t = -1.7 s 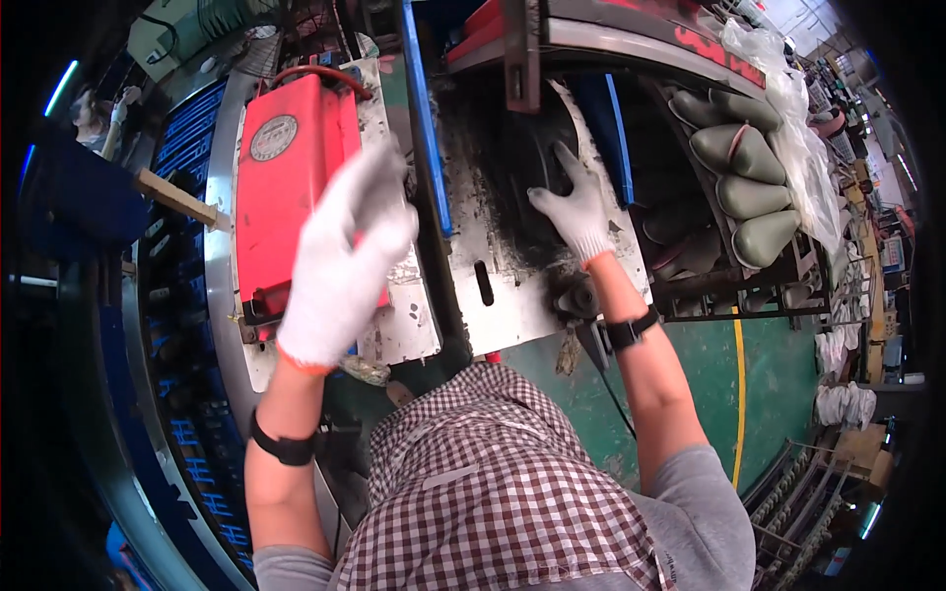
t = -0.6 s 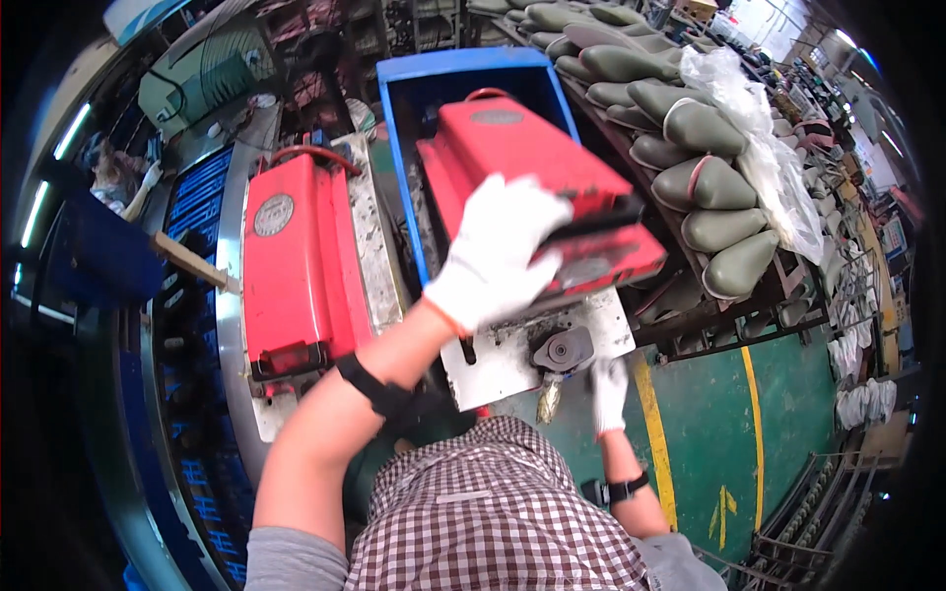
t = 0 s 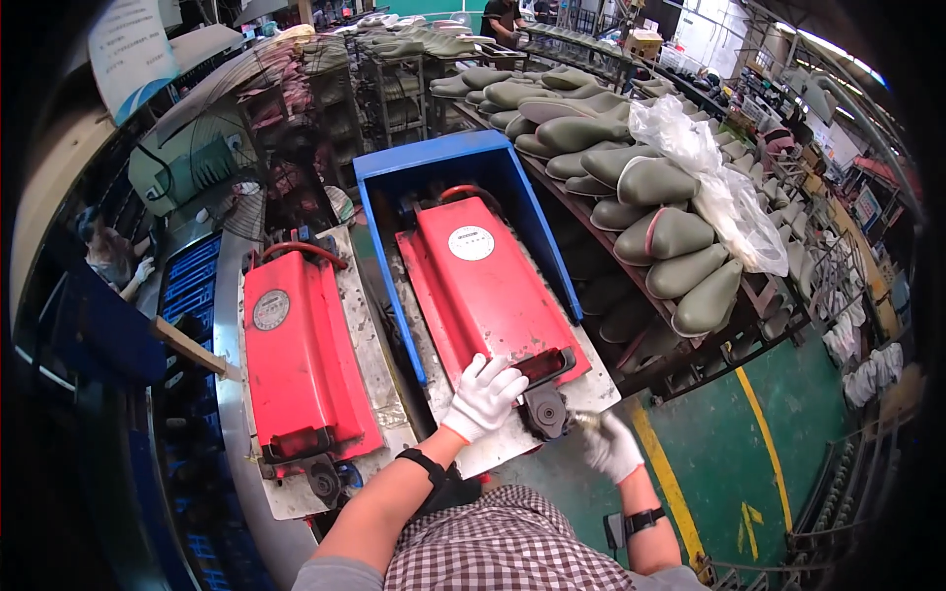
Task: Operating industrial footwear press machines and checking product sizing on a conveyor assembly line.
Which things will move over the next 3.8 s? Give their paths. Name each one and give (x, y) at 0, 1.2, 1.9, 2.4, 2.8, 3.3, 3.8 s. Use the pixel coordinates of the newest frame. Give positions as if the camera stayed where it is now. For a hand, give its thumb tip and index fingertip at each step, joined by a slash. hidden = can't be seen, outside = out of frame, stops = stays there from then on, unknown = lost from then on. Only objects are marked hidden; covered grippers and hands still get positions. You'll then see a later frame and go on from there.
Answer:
left hand: (506, 395)/(522, 379) (591, 589)/(602, 560) outside/(541, 572) outside/(553, 582) outside/(583, 569) outside/(601, 556) (517, 579)/(589, 536)
right hand: (604, 413)/(583, 417) (384, 330)/(375, 315) (346, 385)/(336, 370) (319, 399)/(308, 382) (319, 402)/(307, 386) (315, 402)/(296, 384) (322, 404)/(311, 387)

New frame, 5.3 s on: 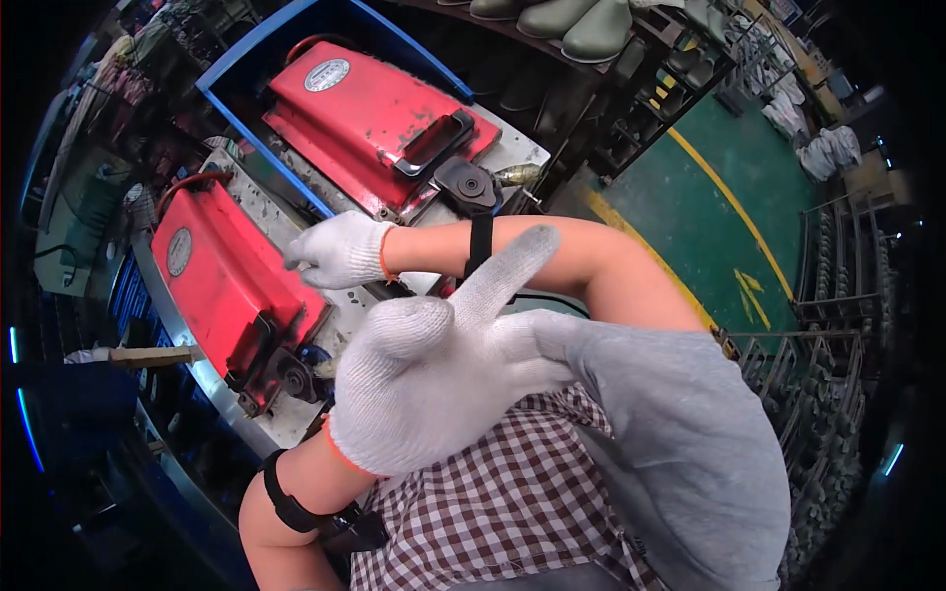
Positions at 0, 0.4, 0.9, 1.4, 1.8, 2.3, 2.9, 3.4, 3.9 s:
red press lid with black handle: (229, 284) (229, 284) (214, 305) (203, 312) (163, 312) (131, 294) stops
metal cam latch with taped lever: (297, 378) (306, 379) (314, 380) stops
black shoe on green last: hidden hidden hidden hidden hidden (208, 363) (271, 494) (256, 507) (256, 507)
left hand: (398, 288)/(551, 235) (280, 317)/(256, 272) (285, 343)/(274, 351) (261, 336)/(254, 341) (148, 325)/(102, 301) (234, 427)/(240, 402) (264, 498)/(269, 495) (303, 542)/(310, 544) (321, 559)/(320, 550)
right hand: (310, 280)/(295, 268) (354, 303)/(356, 283) (344, 385)/(358, 369) (341, 432)/(365, 421) (255, 330)/(249, 282) (246, 338)/(249, 340) (293, 368)/(271, 355) (298, 368)/(281, 357) (290, 377)/(280, 366)

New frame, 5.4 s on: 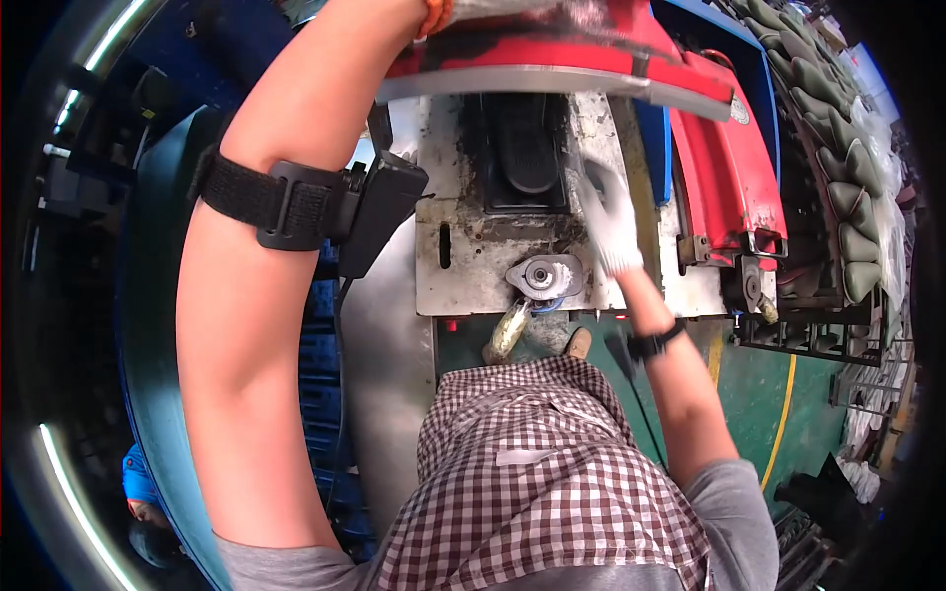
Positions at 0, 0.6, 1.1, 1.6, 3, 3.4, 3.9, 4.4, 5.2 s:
red press lid with black handle: (554, 52) (524, 124) (523, 124) (520, 131) stops
black shoe on green last: hidden hidden hidden hidden (653, 200) (360, 358) (286, 330) stops
black shoe on green last: hidden hidden hidden hidden hidden hidden hidden (266, 438) (322, 415)
left hand: outside (570, 230)/(548, 217) (565, 238)/(544, 227) (696, 269)/(703, 242) (669, 254)/(625, 209) (360, 367)/(366, 338) (268, 330)/(279, 334) (268, 420)/(280, 416) (315, 439)/(328, 406)
right hand: (579, 187)/(588, 165) (519, 329)/(488, 322) (619, 299)/(603, 302) (751, 302)/(748, 309) (718, 248)/(683, 229) (555, 313)/(532, 273) (586, 296)/(576, 263) (588, 293)/(582, 258) (575, 292)/(573, 257)

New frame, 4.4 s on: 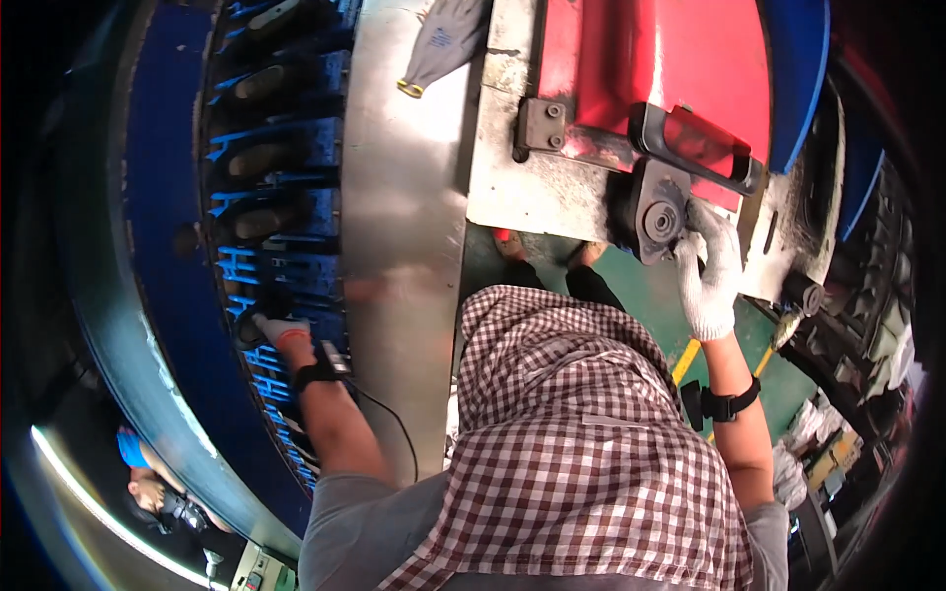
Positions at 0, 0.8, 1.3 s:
black shoe on green last: (263, 318) (331, 309) (784, 209)
left hand: (266, 298)/(280, 289) (322, 341)/(338, 296) (715, 338)/(707, 218)
right hand: (683, 246)/(694, 207) (674, 243)/(688, 204) (773, 346)/(796, 227)

